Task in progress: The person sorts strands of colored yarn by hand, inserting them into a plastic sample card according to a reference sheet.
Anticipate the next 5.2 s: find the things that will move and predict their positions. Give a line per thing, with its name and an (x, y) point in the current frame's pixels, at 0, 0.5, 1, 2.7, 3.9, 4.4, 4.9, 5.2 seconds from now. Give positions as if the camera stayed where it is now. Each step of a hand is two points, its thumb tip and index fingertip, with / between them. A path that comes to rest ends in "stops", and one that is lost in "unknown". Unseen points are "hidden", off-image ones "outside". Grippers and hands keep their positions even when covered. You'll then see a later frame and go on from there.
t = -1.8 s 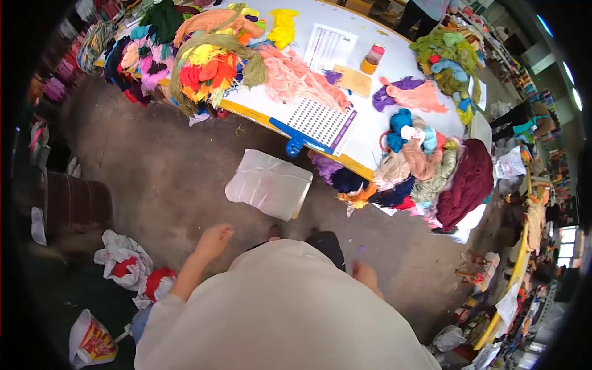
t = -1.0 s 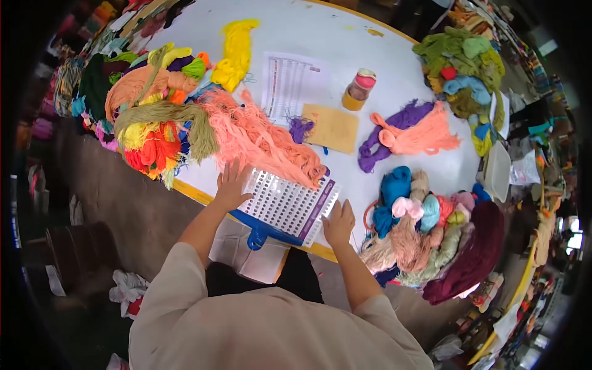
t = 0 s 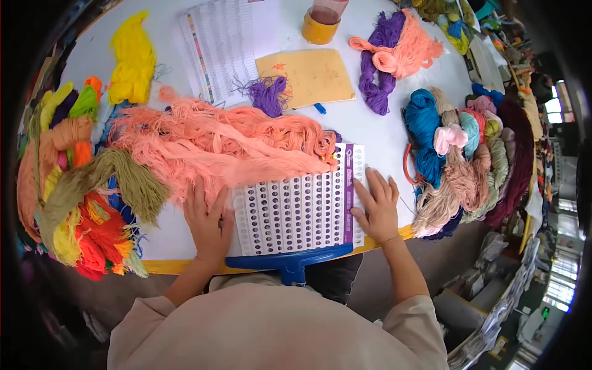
left hand: (230, 211)/(221, 186) (227, 240)/(228, 219) (174, 203)/(176, 197) unknown
right hand: (355, 208)/(359, 182) (352, 217)/(360, 195) (350, 215)/(357, 193) (364, 212)/(373, 195) (365, 218)/(373, 204) (362, 214)/(369, 201) (362, 209)/(367, 194) (363, 209)/(367, 193)

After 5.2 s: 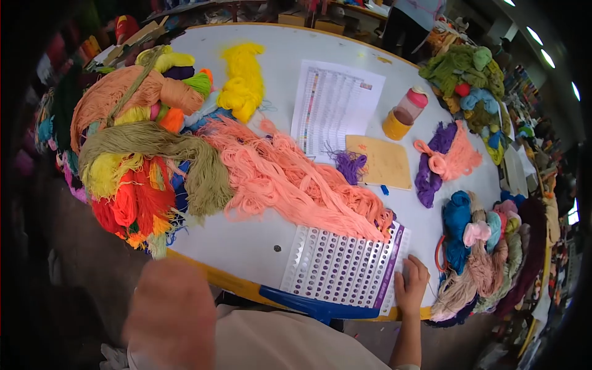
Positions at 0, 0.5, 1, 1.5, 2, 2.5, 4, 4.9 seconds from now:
thin olive green yarn bundle: (135, 85) (135, 85) (130, 55) (350, 264) (342, 248) (331, 242) (270, 275) outside
left hand: outside/(192, 360) (162, 164)/(160, 160) (143, 57)/(141, 60) (342, 283)/(336, 277) (338, 262)/(345, 249) (328, 247)/(331, 244) (225, 250)/(232, 226) unknown
right hand: (400, 276)/(408, 263) (422, 243)/(427, 230) (310, 281)/(299, 266) (391, 242)/(368, 221) (353, 235)/(323, 236) (333, 252)/(339, 246) (329, 285)/(327, 279) (306, 240)/(299, 224)

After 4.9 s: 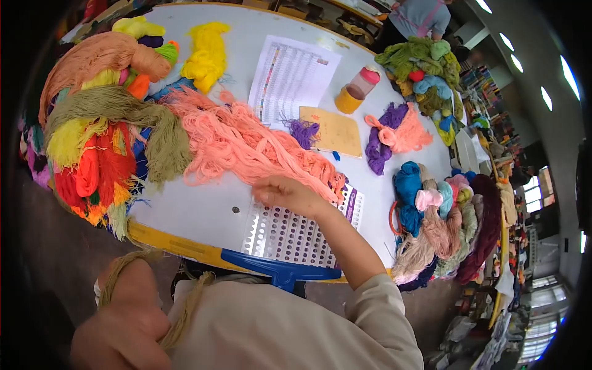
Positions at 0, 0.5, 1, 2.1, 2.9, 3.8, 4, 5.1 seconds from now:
thin olive green yarn bundle: (180, 319) (209, 286) (214, 177) (285, 203) (286, 203) (259, 202) (211, 183) (130, 174)
right hand: (265, 196)/(257, 182) (270, 189)/(263, 180) (260, 189)/(257, 184) (296, 198)/(292, 197) (292, 203)/(291, 202) (366, 181)/(362, 184) (401, 187)/(399, 188) (396, 146)/(394, 144)

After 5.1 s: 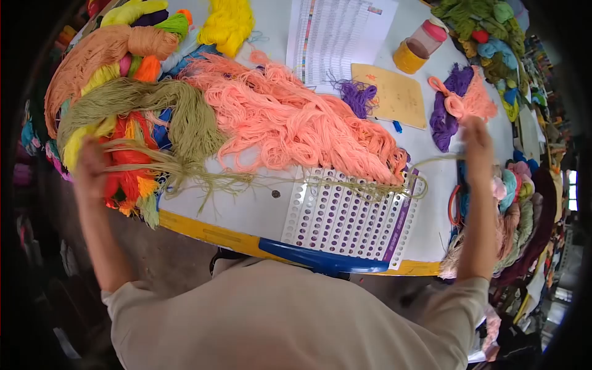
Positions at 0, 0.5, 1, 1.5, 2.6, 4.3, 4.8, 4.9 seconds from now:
thin olive green yarn bundle: (153, 165) (100, 188) (199, 179) (298, 153) (106, 182) (195, 174) (215, 184) (214, 185)
olive green yarn strands: (416, 180) (462, 180) (470, 191) (536, 279) hidden (426, 225) (407, 243) (406, 239)
left hand: (86, 143)/(92, 140) (31, 180)/(31, 170) (311, 143)/(318, 144) (413, 173)/(433, 156) (54, 189)/(64, 162) (251, 111)/(257, 111) (295, 172)/(290, 174) (298, 172)/(294, 174)
right hand: (469, 127)/(467, 122) (559, 180)/(560, 177) (541, 184)/(536, 177) unknown

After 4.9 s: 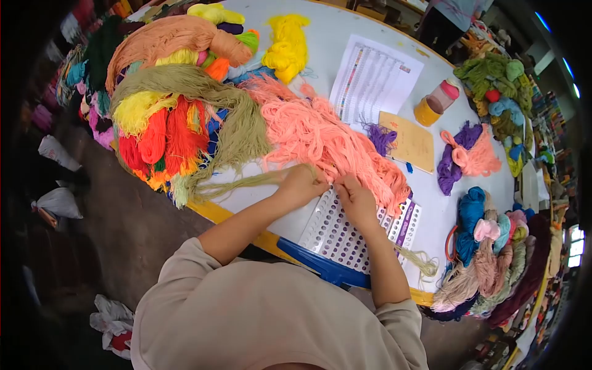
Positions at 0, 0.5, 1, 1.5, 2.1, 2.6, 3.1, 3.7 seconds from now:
thin olive green yarn bundle: (254, 180) (257, 184) (255, 183) (240, 180) (301, 179) (317, 183) (325, 182) (330, 183)
olive green yarn strands: (407, 253) (405, 253) (400, 248) (288, 168) hidden hidden hidden hidden
left hand: (327, 186)/(323, 188) (315, 178)/(315, 182) (323, 180)/(325, 185) (234, 137)/(230, 145) (304, 151)/(337, 157) (327, 166)/(351, 167) (339, 173)/(355, 171) (337, 168)/(354, 170)
right hand: (339, 188)/(339, 184) (338, 189)/(342, 187) (338, 190)/(341, 188) (328, 194)/(336, 188) (338, 183)/(336, 175) (351, 183)/(348, 182) stops

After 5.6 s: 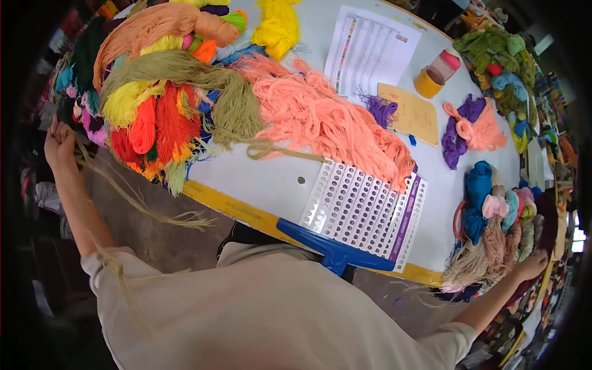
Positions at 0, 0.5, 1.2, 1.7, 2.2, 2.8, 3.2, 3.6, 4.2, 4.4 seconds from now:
thin olive green yarn bundle: (111, 180) (258, 166) (258, 161) (243, 166) (224, 148) (224, 150) (266, 156) (280, 164) (322, 173) (320, 172)
olive green yarn strands: (444, 291) (427, 262) (324, 154) (280, 153) (278, 134) (280, 153) stops
left hand: (53, 124)/(56, 113) (335, 169)/(331, 165) (307, 147)/(306, 151) (341, 179)/(343, 184) (211, 106)/(213, 109) (275, 138)/(290, 140) (322, 157)/(330, 173) (320, 160)/(334, 175) (335, 157)/(361, 163) (328, 151)/(355, 166)
right hand: (543, 249)/(542, 248) (352, 165)/(353, 162) (349, 167)/(354, 165) (345, 168)/(345, 159) (341, 178)/(351, 166) (423, 164)/(416, 158) (421, 203)/(427, 191) (421, 197)/(431, 187) (340, 188)/(338, 185) (351, 181)/(348, 182)

